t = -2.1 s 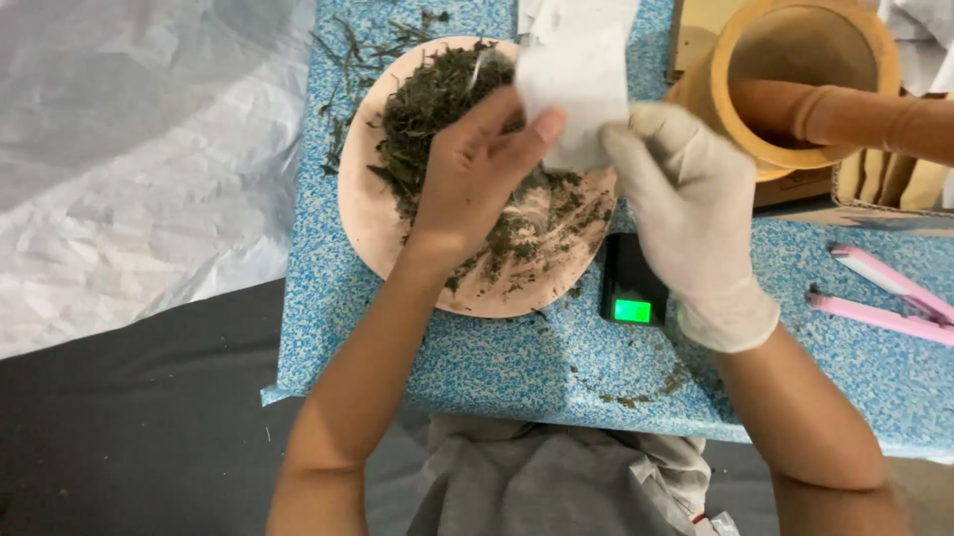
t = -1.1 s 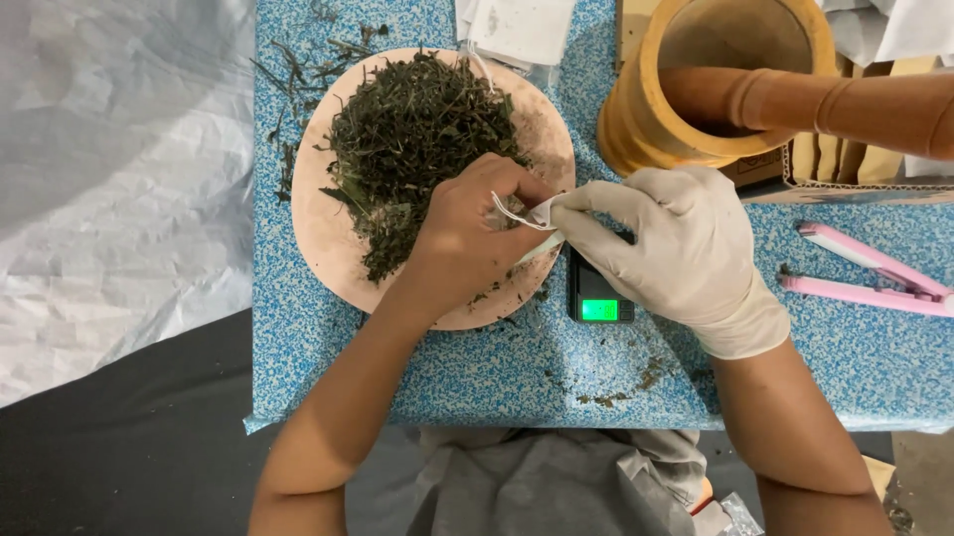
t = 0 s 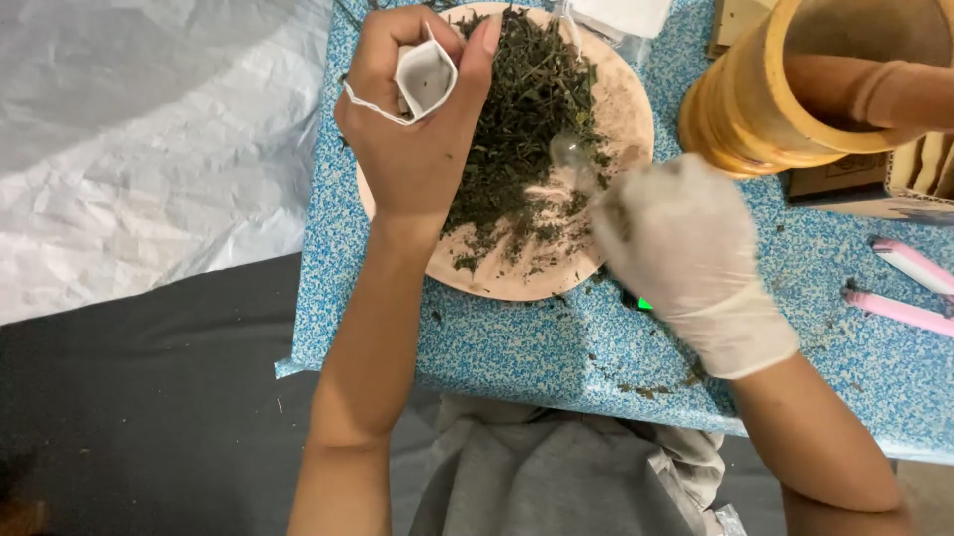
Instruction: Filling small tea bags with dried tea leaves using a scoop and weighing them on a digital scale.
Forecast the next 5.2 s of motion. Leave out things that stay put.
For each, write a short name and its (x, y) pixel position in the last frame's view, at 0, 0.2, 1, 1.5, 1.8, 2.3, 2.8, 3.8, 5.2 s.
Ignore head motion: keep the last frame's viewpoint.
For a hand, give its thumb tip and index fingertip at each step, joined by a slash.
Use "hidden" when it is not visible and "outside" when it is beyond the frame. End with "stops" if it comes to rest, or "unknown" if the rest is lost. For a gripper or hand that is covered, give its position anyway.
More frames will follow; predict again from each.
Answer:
clear plastic spoon: (578, 167) (549, 196) (533, 207) (671, 165) (655, 164) (665, 141) (529, 220) (646, 137) hidden
white drawstring tea bag: (425, 79) (410, 69) (442, 65) (588, 146) (596, 161) (588, 147) (415, 58) (568, 125) (549, 141)
left hand: (484, 38)/(456, 62) (463, 22)/(438, 56) (498, 38)/(469, 52) (615, 160)/(602, 126) (599, 156)/(607, 129) (595, 159)/(591, 115) (467, 20)/(451, 34) (594, 123)/(576, 107) (585, 122)/(629, 62)
right hand: (606, 186)/(624, 223) (579, 221)/(577, 213) (571, 223)/(566, 196) (724, 186)/(725, 156) (757, 164)/(762, 218) (830, 128)/(822, 190) (544, 238)/(543, 226) (701, 145)/(714, 118) (639, 199)/(638, 135)

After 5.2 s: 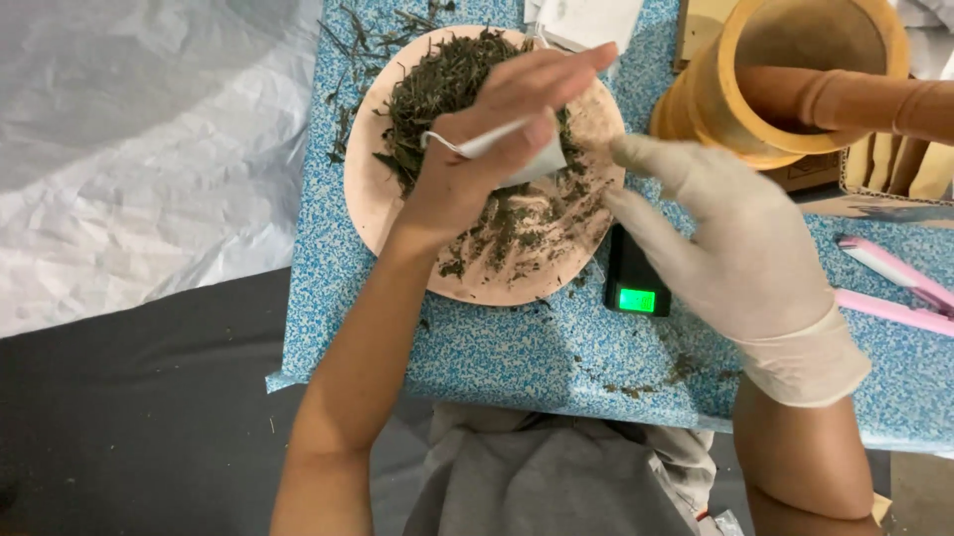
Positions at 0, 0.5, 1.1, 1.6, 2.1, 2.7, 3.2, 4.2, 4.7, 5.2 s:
white drawstring tea bag: (522, 150) (640, 222) (662, 218) (662, 218) (662, 218) (662, 218) (659, 221) outside stops
left hand: (552, 132)/(588, 76) (590, 164)/(604, 111) (580, 139)/(587, 132) (591, 148)/(588, 137) (588, 150)/(594, 137) (596, 155)/(599, 142) (594, 146)/(601, 133) (587, 136)/(580, 137) (525, 111)/(535, 146) (522, 81)/(526, 87)
right hand: (608, 202)/(604, 142) (675, 214)/(675, 206) (729, 209)/(735, 193) (741, 211)/(736, 197) (736, 212)/(733, 196) (716, 212)/(723, 194) (689, 220)/(706, 191) outside unknown

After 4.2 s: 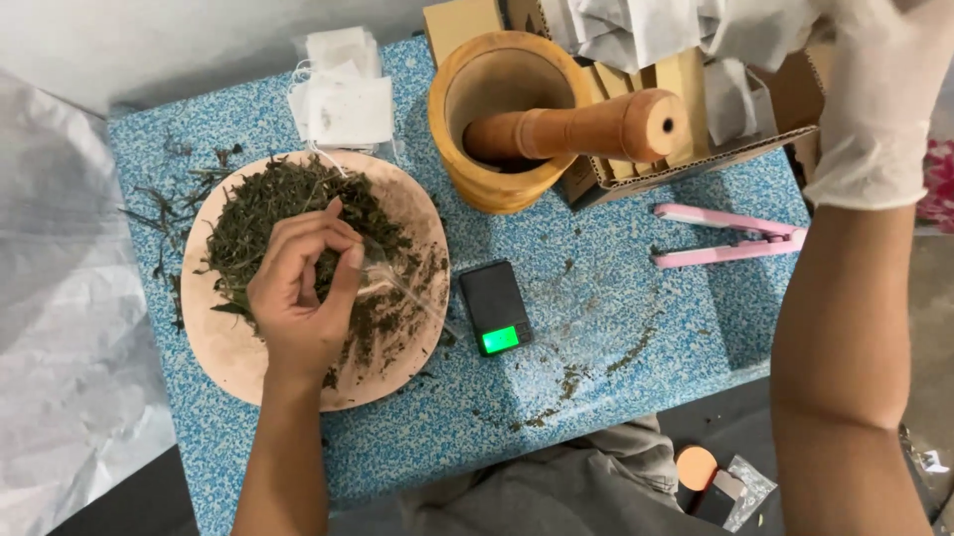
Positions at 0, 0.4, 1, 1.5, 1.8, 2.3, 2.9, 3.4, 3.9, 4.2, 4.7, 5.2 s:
clear plastic spoon: (396, 283) (396, 283) (396, 283) (367, 270) (350, 282) (350, 282) (350, 282) hidden hidden hidden hidden (358, 279)
white drawstring tea bag: (352, 112) (352, 112) (352, 112) (352, 112) (352, 112) (344, 104) (288, 183) (343, 258) (365, 267) (366, 282) (372, 284) (249, 258)
left hand: (359, 247)/(357, 248) (293, 249)/(330, 266) (254, 243)/(278, 235) (151, 287)/(200, 302) (134, 288)/(192, 300) (168, 256)/(212, 258) (293, 213)/(310, 182) (361, 251)/(341, 261) (393, 260)/(378, 261) (410, 281)/(412, 231) (412, 280)/(417, 238) (289, 225)/(267, 244)

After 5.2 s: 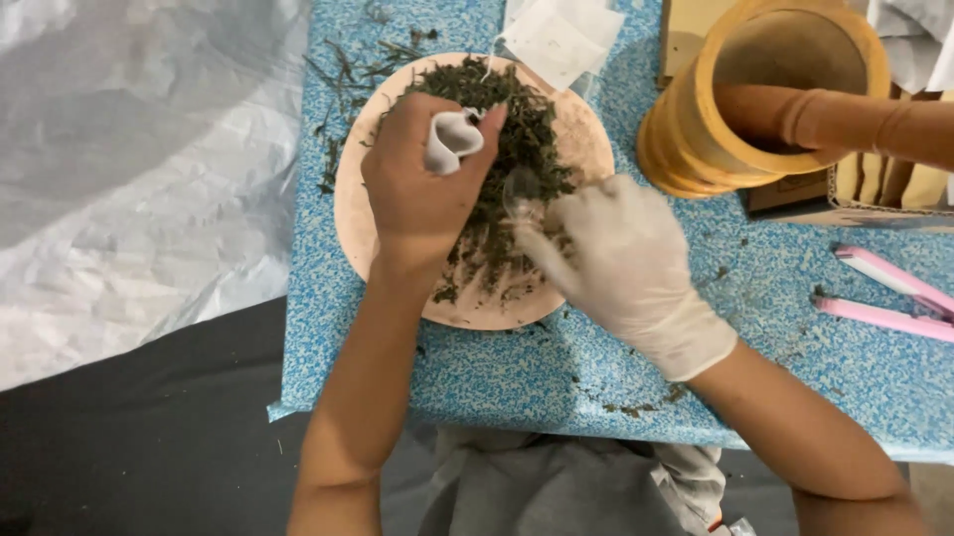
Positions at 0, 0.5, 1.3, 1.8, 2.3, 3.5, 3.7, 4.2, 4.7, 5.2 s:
clear plastic spoon: (523, 203) (509, 219) (476, 288) (507, 252) (499, 218) (568, 168) (572, 168) (582, 165) (503, 219) (475, 231)
white drawstring tea bag: (453, 140) (348, 110) (348, 105) (363, 104) (374, 104) (545, 168) (535, 165) (454, 112) (395, 104) (397, 100)
left hand: (498, 120)/(465, 133) (388, 76)/(364, 109) (382, 70)/(360, 104) (400, 70)/(376, 105) (414, 80)/(390, 100) (553, 181)/(549, 151) (556, 180)/(549, 148) (492, 96)/(470, 99) (431, 83)/(409, 92) (428, 81)/(410, 94)
right hand: (509, 224)/(570, 251) (530, 255)/(550, 264) (513, 297)/(495, 280) (531, 256)/(551, 249) (521, 210)/(566, 206) (604, 135)/(599, 158) (603, 120)/(612, 177) (692, 127)/(682, 156) (522, 213)/(511, 190) (513, 244)/(501, 218)

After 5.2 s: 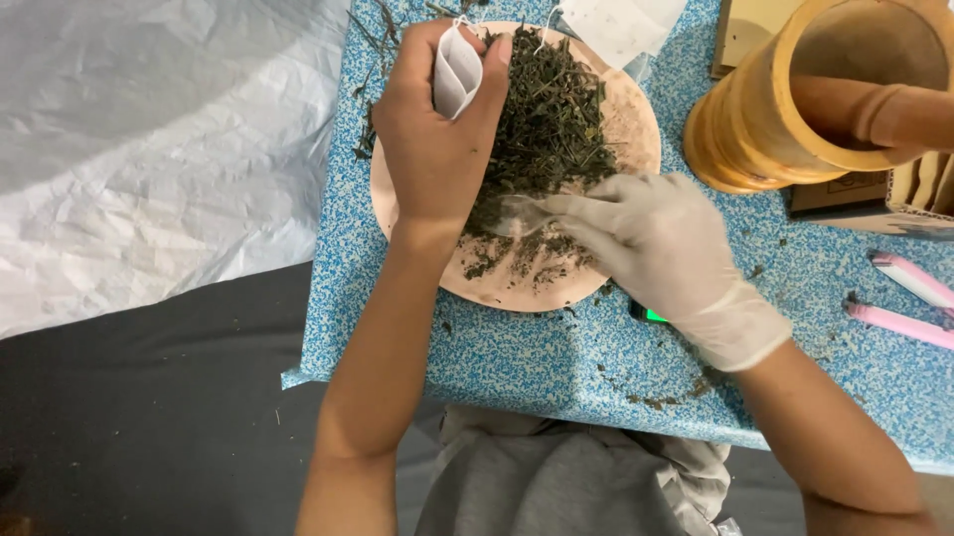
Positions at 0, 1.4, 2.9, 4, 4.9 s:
clear plastic spoon: (519, 214) (644, 99) hidden hidden hidden
white drawstring tea bag: (456, 71) (495, 84) (698, 273) stops
left hand: (503, 50)/(479, 64) (547, 72)/(537, 77) (647, 166)/(683, 106) (652, 180)/(688, 156) (651, 180)/(689, 160)
right hand: (556, 230)/(546, 203) (699, 97)/(724, 123) (768, 242)/(786, 193) (725, 248)/(721, 248) (722, 247)/(726, 263)

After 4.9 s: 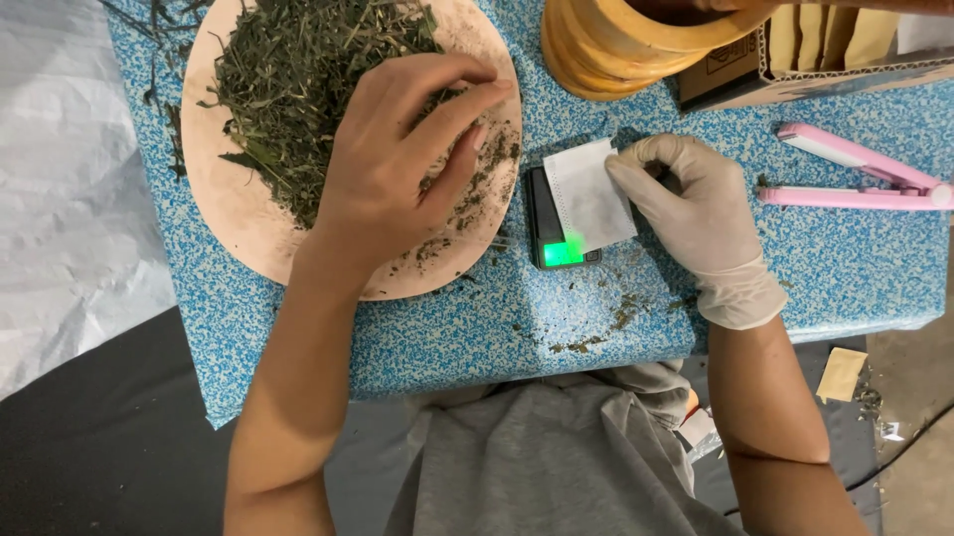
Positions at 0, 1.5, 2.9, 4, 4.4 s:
clear plastic spoon: hidden (340, 226) hidden hidden (368, 220)
white drawstring tea bag: hidden outside (421, 103) (380, 131) outside
left hand: (479, 122)/(507, 88) (207, 17)/outside (444, 88)/(414, 67) (460, 127)/(441, 80) (45, 7)/(21, 40)
right hand: (615, 164)/(623, 180) outside (494, 88)/(499, 47) (409, 170)/(392, 112) (405, 217)/(428, 209)

